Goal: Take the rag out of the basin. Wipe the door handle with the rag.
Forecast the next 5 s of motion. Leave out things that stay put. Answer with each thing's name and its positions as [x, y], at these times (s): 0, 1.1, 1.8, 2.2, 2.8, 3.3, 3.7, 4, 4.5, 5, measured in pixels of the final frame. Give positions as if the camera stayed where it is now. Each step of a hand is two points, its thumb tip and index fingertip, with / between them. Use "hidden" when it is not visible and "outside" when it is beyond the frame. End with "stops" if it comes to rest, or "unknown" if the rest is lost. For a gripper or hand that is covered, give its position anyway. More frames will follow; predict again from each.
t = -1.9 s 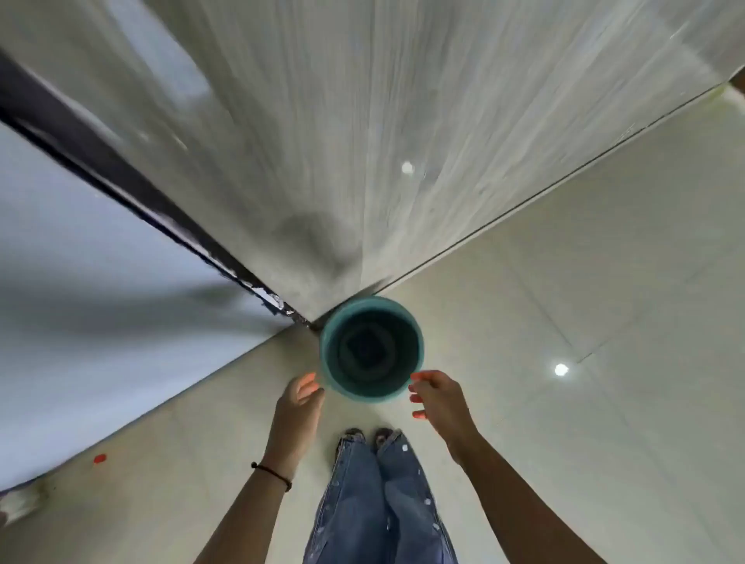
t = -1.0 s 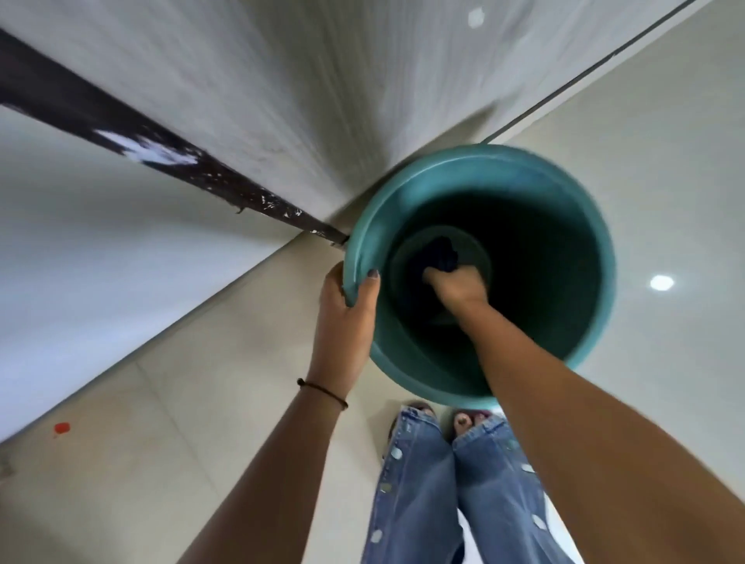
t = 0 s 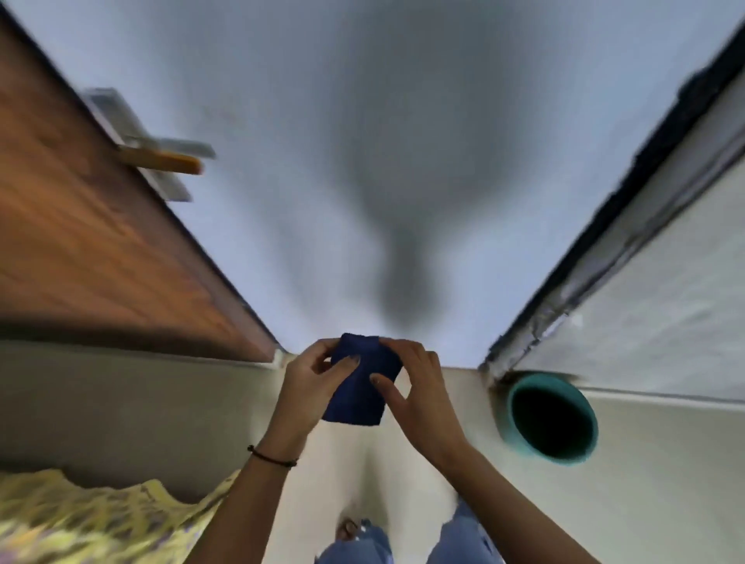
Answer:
dark blue rag: [361, 379] [169, 173] [168, 169] [168, 171] [155, 166] [197, 176] [219, 176] [200, 182] [179, 181] [168, 178]
left hand: [356, 358]/[357, 346] [69, 114]/[64, 83] [41, 119]/outside [36, 117]/[1, 67] [36, 118]/outside [49, 123]/outside [56, 132]/[2, 77] [48, 134]/outside [44, 132]/[6, 79] [49, 136]/[14, 84]
right hand: [374, 375]/[375, 341] [135, 141]/[135, 135] [138, 171]/[142, 139] [144, 174]/[140, 137] [134, 167]/[126, 125] [174, 168]/[176, 142] [182, 167]/[218, 157] [166, 166]/[189, 165] [144, 167]/[166, 168] [141, 168]/[131, 158]

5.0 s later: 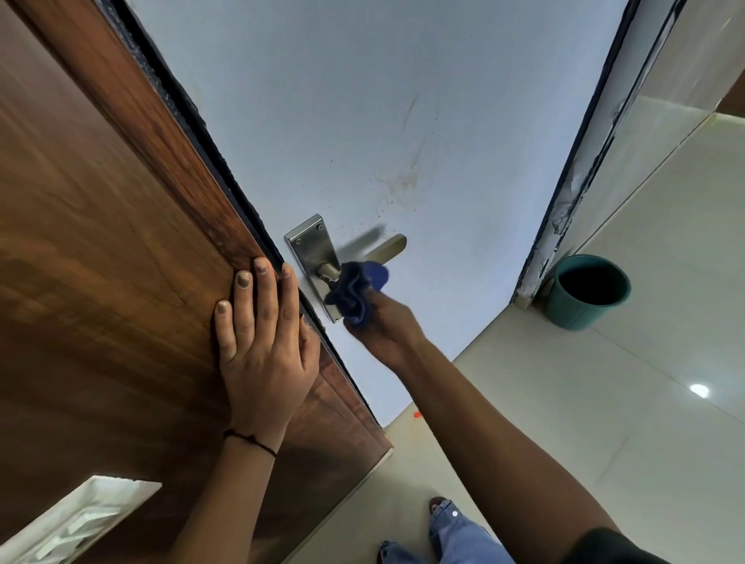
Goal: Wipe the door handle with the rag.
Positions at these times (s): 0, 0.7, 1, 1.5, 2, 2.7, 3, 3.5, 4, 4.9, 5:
dark blue rag: [356, 290] [396, 259] [390, 242] [324, 278] [327, 282] [337, 281] [395, 277] [353, 279] [405, 304] [741, 203] [731, 196]
left hand: [296, 313]/[277, 264] [299, 313]/[280, 264] [299, 312]/[280, 263] [301, 310]/[280, 263] [303, 312]/[283, 263] [302, 314]/[284, 264] [303, 313]/[282, 264] [308, 317]/[282, 268] [317, 313]/[290, 261] [719, 195]/[736, 197] [710, 187]/[726, 188]
right hand: [360, 288]/[348, 284] [398, 253]/[388, 253] [397, 255]/[396, 231] [341, 300]/[325, 287] [344, 299]/[322, 281] [351, 301]/[341, 296] [402, 290]/[406, 293] [374, 296]/[345, 259] [422, 307]/[408, 289] outside outside/[738, 202]

